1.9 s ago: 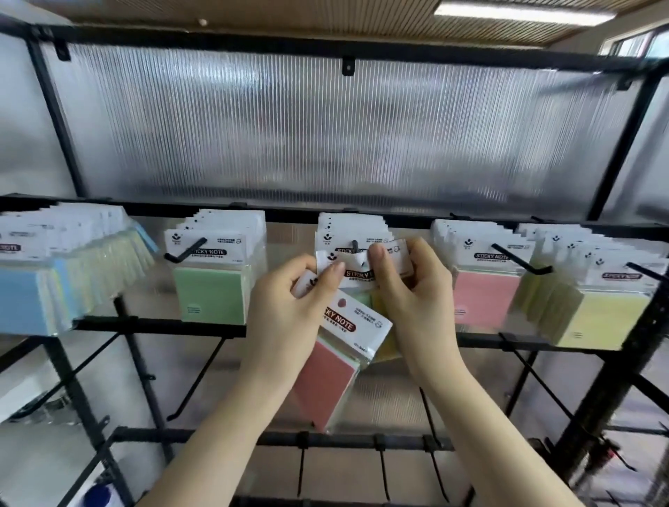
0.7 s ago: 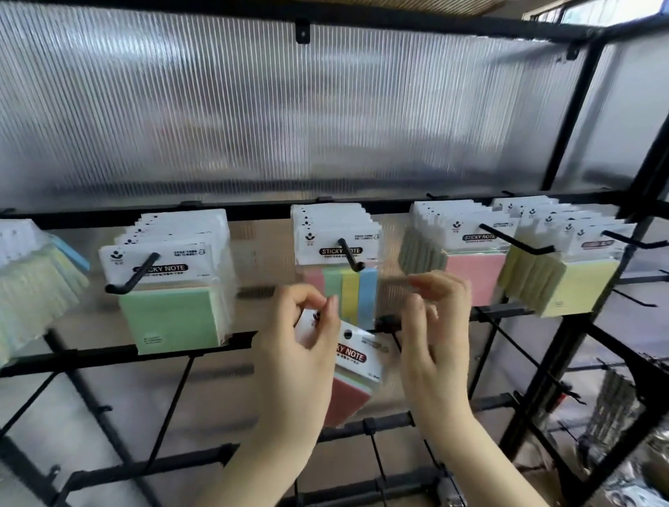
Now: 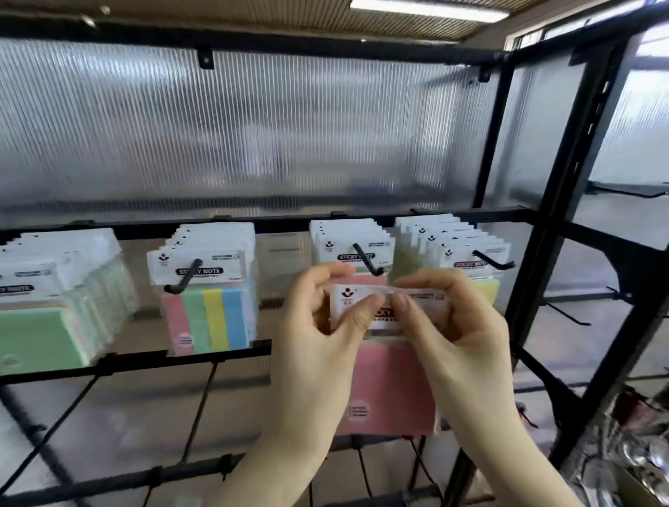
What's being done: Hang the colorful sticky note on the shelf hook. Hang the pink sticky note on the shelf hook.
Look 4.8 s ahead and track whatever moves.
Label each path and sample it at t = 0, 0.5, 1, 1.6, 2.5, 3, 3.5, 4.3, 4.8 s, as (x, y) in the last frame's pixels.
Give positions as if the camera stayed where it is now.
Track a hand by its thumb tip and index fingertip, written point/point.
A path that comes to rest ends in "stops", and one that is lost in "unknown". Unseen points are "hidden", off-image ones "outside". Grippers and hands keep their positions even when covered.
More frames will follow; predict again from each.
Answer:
pink sticky note pack: (387, 366) (395, 319) (390, 321) (370, 296) (357, 290) (360, 298) stops
left hand: (389, 298)/(361, 267) (372, 254)/(371, 258) (365, 263)/(360, 263) (340, 274)/(327, 261) (318, 317)/(308, 310) (213, 418)/(225, 412) outside outside outside
right hand: (392, 300)/(393, 296) (383, 262)/(392, 259) (380, 272)/(381, 265) (371, 275)/(381, 245) (352, 326)/(370, 287) (273, 406)/(263, 405) outside outside outside

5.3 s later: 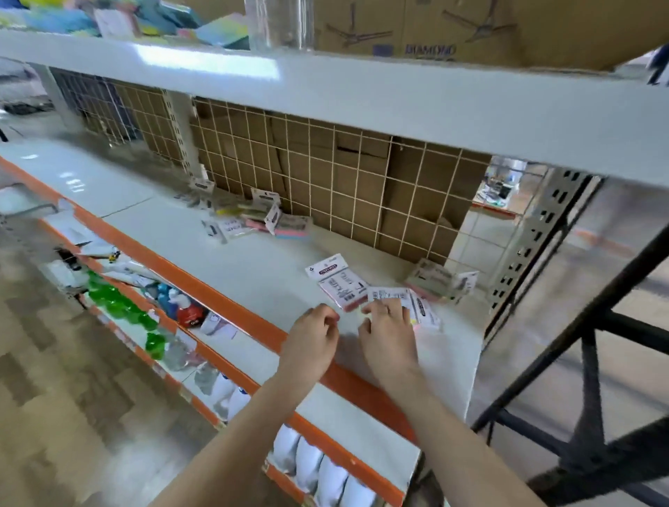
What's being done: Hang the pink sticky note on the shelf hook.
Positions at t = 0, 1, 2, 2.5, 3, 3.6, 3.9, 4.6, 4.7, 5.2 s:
pink sticky note strips pack: (339, 282) (336, 286) (338, 265) (396, 315) outside hidden hidden hidden hidden hidden
striped multicolor sticky note pack: (389, 300) (391, 312) (420, 314) (453, 353) outside hidden hidden hidden hidden hidden
left hand: (329, 324)/(336, 319) (345, 311)/(332, 294) (325, 290)/(325, 272) (389, 347)/(403, 324) outside/(555, 502) unknown
right hand: (368, 321)/(368, 303) (367, 317)/(379, 313) (413, 337)/(422, 331) (444, 342)/(450, 341) outside unknown

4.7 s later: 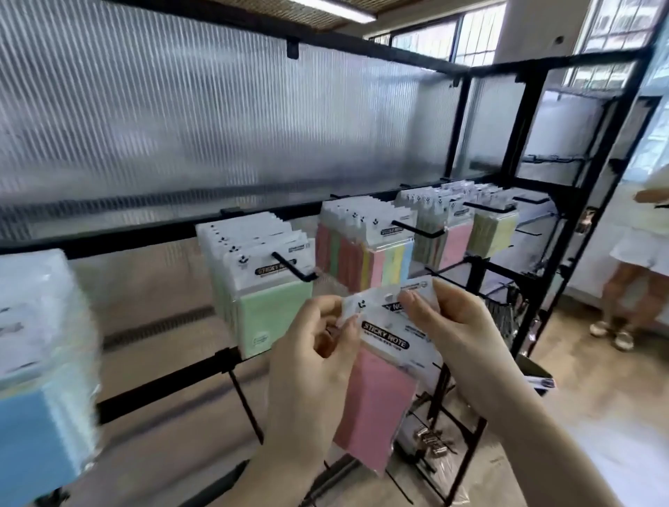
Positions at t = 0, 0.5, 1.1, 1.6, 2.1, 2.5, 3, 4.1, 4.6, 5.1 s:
pink sticky note strips pack: (378, 392) (467, 302) (451, 290) (463, 284) (570, 252) (556, 238) (491, 229) (481, 232) hidden hidden
striped multicolor sticky note pack: (395, 307) (442, 261) (401, 245) (399, 255) (399, 255) (399, 255) (399, 255) (399, 255) (399, 255) hidden
left hand: (363, 316)/(360, 311) (428, 269)/(416, 241) (401, 260)/(385, 240) (407, 261)/(388, 245) (507, 229)/(500, 236) (502, 206)/(481, 226) (451, 231)/(434, 230) (446, 311)/(448, 313) outside unknown
right hand: (402, 292)/(405, 317) (455, 232)/(456, 255) (407, 232)/(419, 222) (417, 233)/(421, 224) (511, 227)/(518, 225) (506, 207)/(518, 199) (461, 228)/(466, 206) (424, 295)/(423, 313) (240, 467)/(240, 468) unknown

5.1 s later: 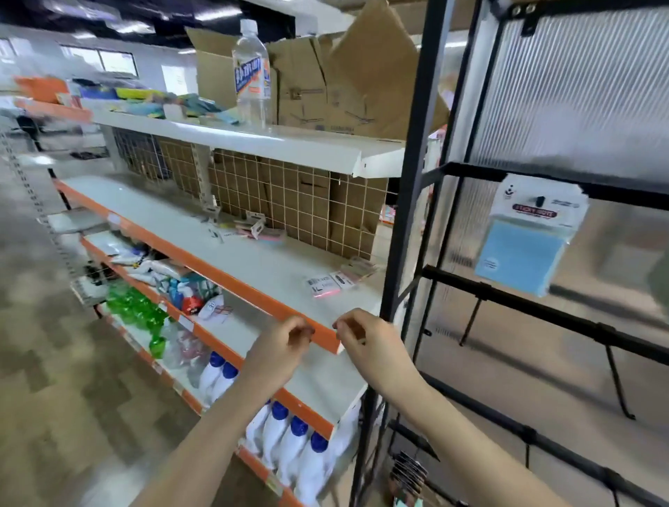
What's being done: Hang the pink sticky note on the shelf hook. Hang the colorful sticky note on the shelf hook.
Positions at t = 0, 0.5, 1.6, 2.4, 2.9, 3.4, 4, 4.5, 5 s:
striped multicolor sticky note pack: (329, 283) (329, 283) (326, 280) (298, 265) (285, 265) (289, 277) (287, 269) (294, 266) (297, 271)
green, pink, blue and yellow sticky note pack: (358, 269) (358, 269) (358, 269) (358, 269) (356, 268) (330, 263) (318, 276) (311, 277) (323, 302)
left hand: (306, 336)/(318, 336) (251, 286)/(258, 288) (296, 277)/(306, 272) (296, 259)/(299, 257) (285, 258)/(286, 249) (288, 264)/(284, 260) (289, 253)/(291, 252) (304, 258)/(306, 255) (314, 248)/(315, 251)
right hand: (340, 324)/(334, 331) (279, 284)/(273, 290) (308, 287)/(323, 277) (319, 268)/(315, 267) (334, 271)/(351, 261) (334, 257)/(331, 257) (309, 276)/(318, 277) (313, 253)/(318, 255) (337, 267)/(332, 268)

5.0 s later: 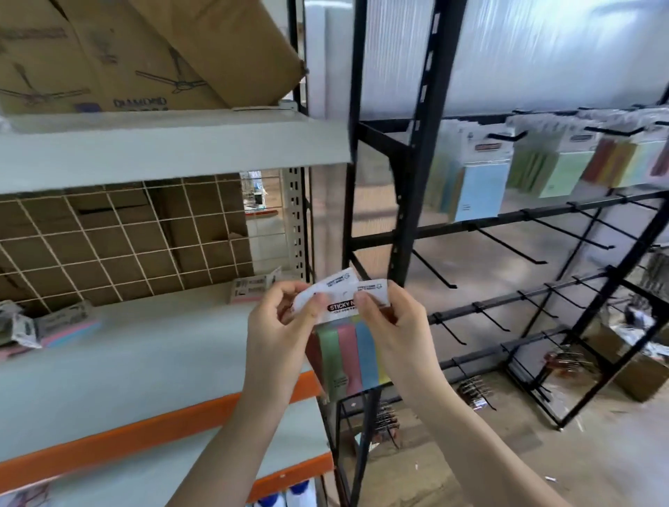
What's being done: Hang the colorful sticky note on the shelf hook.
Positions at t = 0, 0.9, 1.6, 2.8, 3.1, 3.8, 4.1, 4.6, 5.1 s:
striped multicolor sticky note pack: (322, 335) (610, 281) (636, 194) outside (664, 149) outside outside hidden hidden
green, pink, blue and yellow sticky note pack: (351, 345) (608, 298) (655, 221) outside outside outside outside outside (655, 151)
left hand: (328, 288)/(317, 292) (633, 233)/(604, 243) (627, 172)/(629, 178) outside (643, 135)/(644, 121) outside outside outside (655, 135)/(615, 134)
right hand: (357, 292)/(352, 299) (625, 253)/(615, 266) outside outside (660, 134)/(664, 140) outside outside outside (661, 134)/outside

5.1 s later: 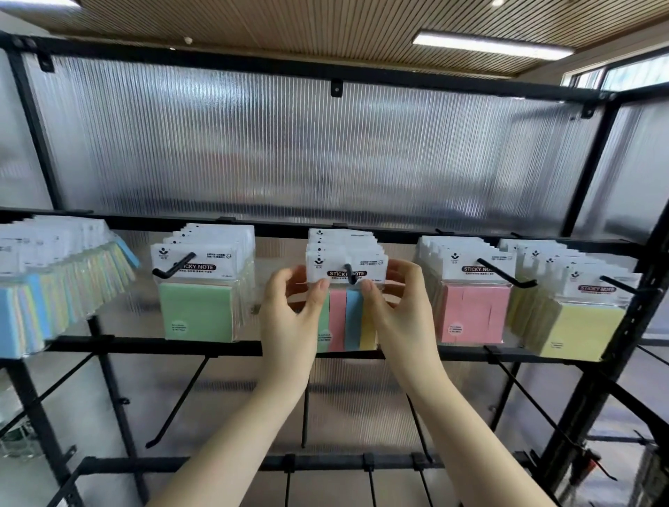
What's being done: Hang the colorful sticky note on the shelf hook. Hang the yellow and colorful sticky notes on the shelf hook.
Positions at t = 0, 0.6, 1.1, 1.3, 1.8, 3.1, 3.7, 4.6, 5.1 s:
left hand: (328, 279)/(306, 267) (318, 291)/(312, 281) (229, 372)/(239, 370) (105, 424)/(118, 418) outside outside outside outside outside
right hand: (363, 278)/(379, 259) (367, 288)/(379, 280) (281, 348)/(267, 346) (133, 388)/(99, 390) outside outside outside outside outside

